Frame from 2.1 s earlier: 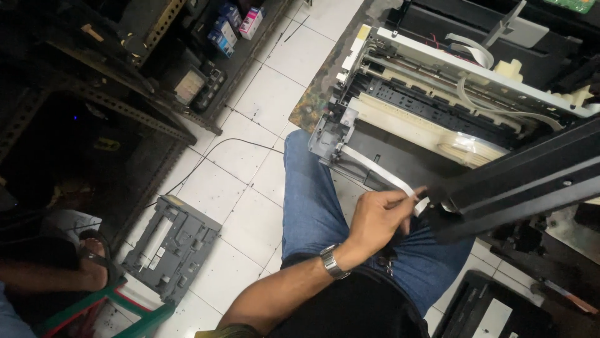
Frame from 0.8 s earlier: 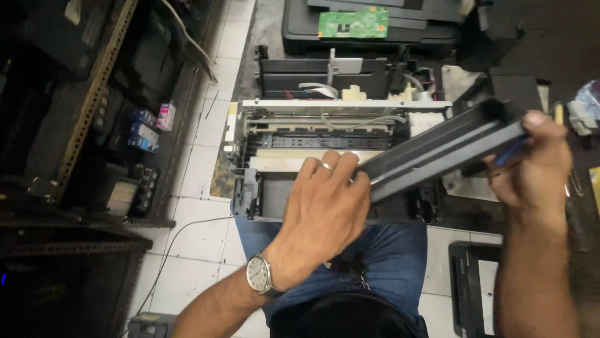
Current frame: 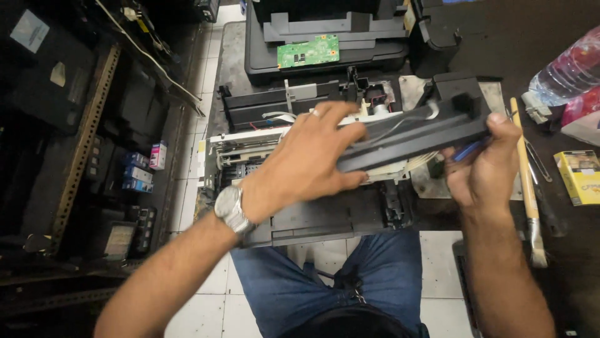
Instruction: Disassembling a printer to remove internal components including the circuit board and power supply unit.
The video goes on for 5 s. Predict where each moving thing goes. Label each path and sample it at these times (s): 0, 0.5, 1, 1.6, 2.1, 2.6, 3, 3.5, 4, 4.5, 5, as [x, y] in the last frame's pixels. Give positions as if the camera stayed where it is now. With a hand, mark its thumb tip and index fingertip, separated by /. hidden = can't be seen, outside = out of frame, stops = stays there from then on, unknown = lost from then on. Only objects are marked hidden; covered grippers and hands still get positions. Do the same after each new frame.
long black printer panel with ribbon cable: [408, 136] [454, 4] [418, 4] [411, 19] [405, 26] hidden hidden hidden hidden hidden hidden
blue-handled screwdriver: [471, 149] [558, 44] [583, 146] [562, 156] [545, 150] hidden hidden hidden hidden hidden hidden
left hand: [362, 177]/[358, 141] [396, 46]/[392, 7] [381, 28]/outside [378, 41]/[398, 3] [400, 36]/[358, 25] [325, 86]/[323, 52] [238, 206]/[230, 225] [204, 221]/[181, 203] [202, 228]/[184, 208] [200, 229]/[186, 204] [211, 233]/[192, 203]
right hand: [497, 117]/[480, 118] outside/[574, 19] outside/[589, 120] [582, 132]/[569, 132] [535, 156]/[530, 148] [501, 165]/[508, 150] [506, 160]/[516, 152] [481, 213]/[468, 195] [418, 162]/[415, 138] [407, 158]/[411, 163] [364, 160]/[403, 132]

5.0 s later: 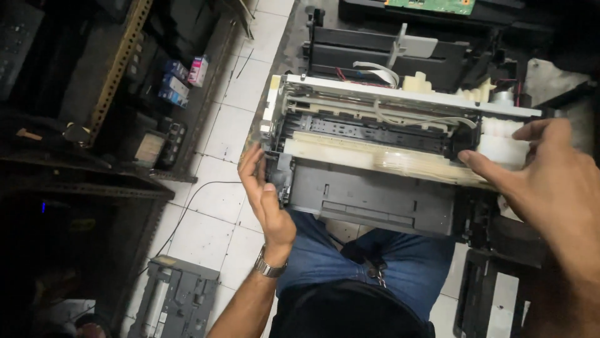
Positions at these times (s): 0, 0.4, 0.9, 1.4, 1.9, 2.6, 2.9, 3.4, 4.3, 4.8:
left hand: [277, 188]/[263, 148] [273, 192]/[260, 153] [296, 167]/[287, 140] [312, 144]/[281, 103] [319, 142]/[281, 117] [317, 143]/[287, 114] [319, 140]/[285, 128] [320, 139]/[287, 120] [319, 140]/[283, 114] [320, 139]/[284, 107]
right hand: [470, 159]/[536, 141] [465, 159]/[529, 140] [485, 151]/[558, 107] [480, 149]/[539, 100] [475, 149]/[547, 97] [475, 151]/[550, 96] [490, 134]/[503, 131] [476, 137]/[504, 119] [476, 141]/[545, 104] [484, 143]/[553, 109]

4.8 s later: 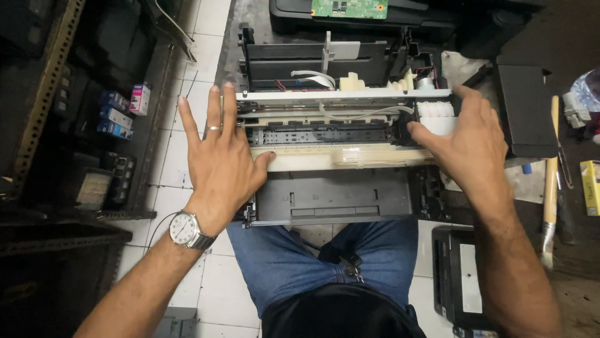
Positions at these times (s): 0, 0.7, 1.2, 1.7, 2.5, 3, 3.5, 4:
print head carriage with white ink dampers: [436, 119] [346, 125] [349, 132] stops
right hand: [414, 129]/[462, 91] [351, 180]/[378, 99] [428, 238]/[434, 224] [417, 231]/[417, 227] [411, 217]/[410, 223] [421, 217]/[414, 222] unknown

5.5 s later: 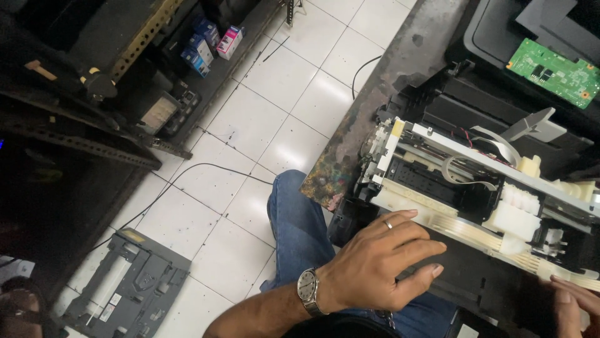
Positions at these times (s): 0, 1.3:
right hand: [555, 304]/[545, 281] [550, 298]/[552, 292]

